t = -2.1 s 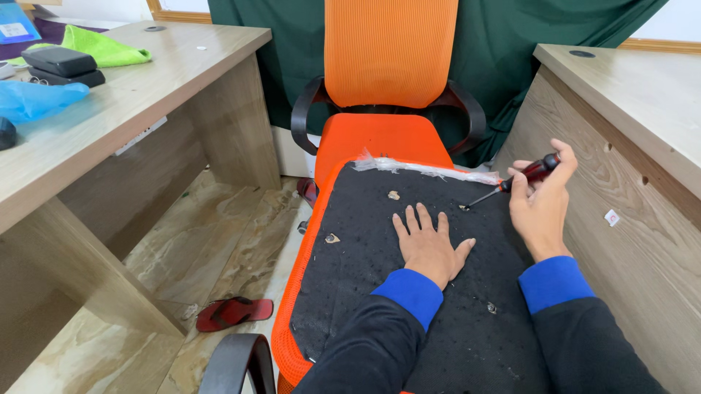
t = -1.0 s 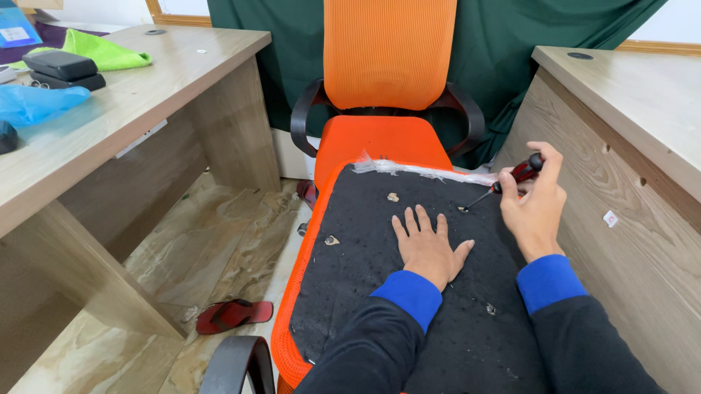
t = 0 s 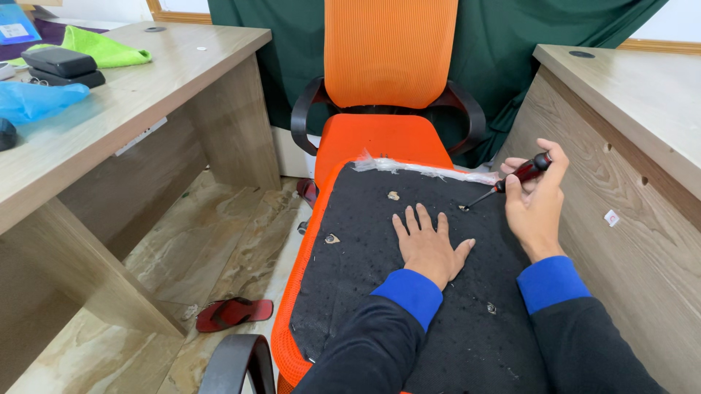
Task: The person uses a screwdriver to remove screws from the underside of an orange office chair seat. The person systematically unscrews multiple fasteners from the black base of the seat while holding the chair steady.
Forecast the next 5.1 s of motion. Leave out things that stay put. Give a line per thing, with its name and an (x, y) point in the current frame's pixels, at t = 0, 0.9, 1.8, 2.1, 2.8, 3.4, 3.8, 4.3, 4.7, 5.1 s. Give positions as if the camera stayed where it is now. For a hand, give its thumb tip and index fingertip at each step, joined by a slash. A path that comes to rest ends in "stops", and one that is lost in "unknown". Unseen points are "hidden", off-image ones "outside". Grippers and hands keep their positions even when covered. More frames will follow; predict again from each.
right hand: (511, 175)/(540, 141) (523, 173)/(563, 150) (509, 173)/(548, 151) (508, 175)/(541, 146) (518, 166)/(545, 144) (515, 171)/(556, 142) (513, 173)/(547, 138) (517, 173)/(544, 144) (508, 174)/(540, 149) (514, 175)/(543, 144)

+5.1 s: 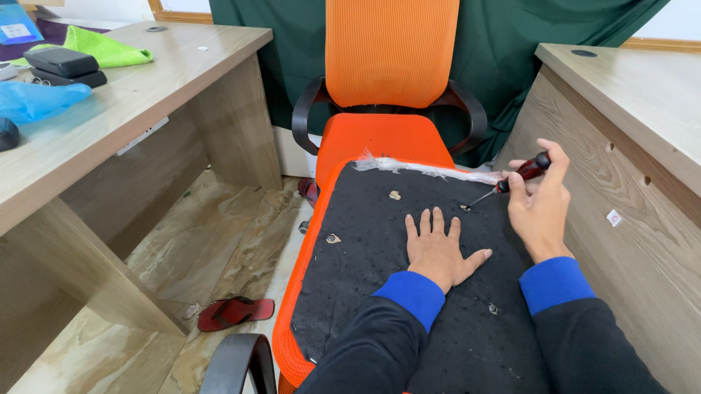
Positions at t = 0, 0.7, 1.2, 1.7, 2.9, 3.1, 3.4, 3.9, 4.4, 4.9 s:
red and black screwdriver: (513, 180) (513, 181) (511, 180) (512, 179) (518, 181) (514, 178) (522, 184) (526, 210) (519, 212) (477, 164)
left hand: (489, 252)/(454, 218) (489, 252)/(454, 217) (489, 252)/(454, 217) (488, 252)/(454, 217) (488, 251)/(454, 218) (488, 252)/(453, 217) (486, 249)/(452, 216) (381, 201)/(341, 183) (367, 203)/(325, 186) (372, 211)/(329, 194)
right hand: (516, 175)/(546, 143) (512, 171)/(547, 146) (510, 173)/(540, 144) (513, 173)/(542, 145) (520, 170)/(556, 143) (509, 174)/(550, 147) (516, 170)/(550, 163) (547, 190)/(534, 200) (539, 185)/(528, 191) (478, 148)/(512, 121)

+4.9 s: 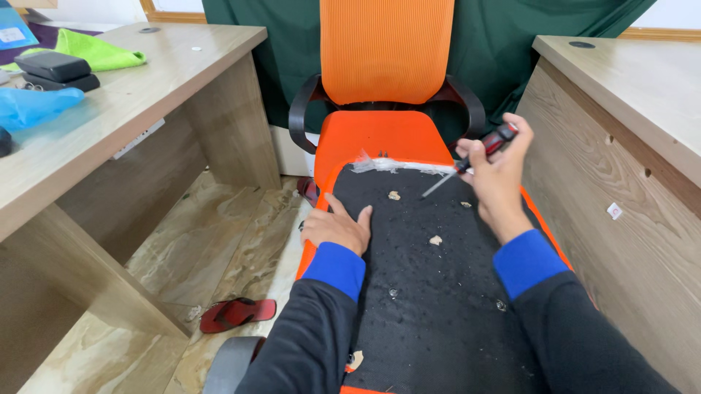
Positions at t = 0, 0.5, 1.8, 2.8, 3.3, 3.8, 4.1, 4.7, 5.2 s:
red and black screwdriver: (472, 160) (422, 169) (426, 165) (402, 151) (407, 153) (409, 153) (409, 153) (418, 160) (421, 161)
left hand: (369, 209)/(326, 194) (400, 223)/(387, 197) (403, 217)/(391, 190) (405, 216)/(380, 188) stops
right hand: (473, 143)/(506, 116) (417, 160)/(441, 132) (427, 158)/(456, 126) (397, 152)/(409, 105) (402, 149)/(420, 107) (402, 149)/(421, 109) (403, 148)/(421, 109) (414, 158)/(439, 120) (418, 160)/(442, 125)

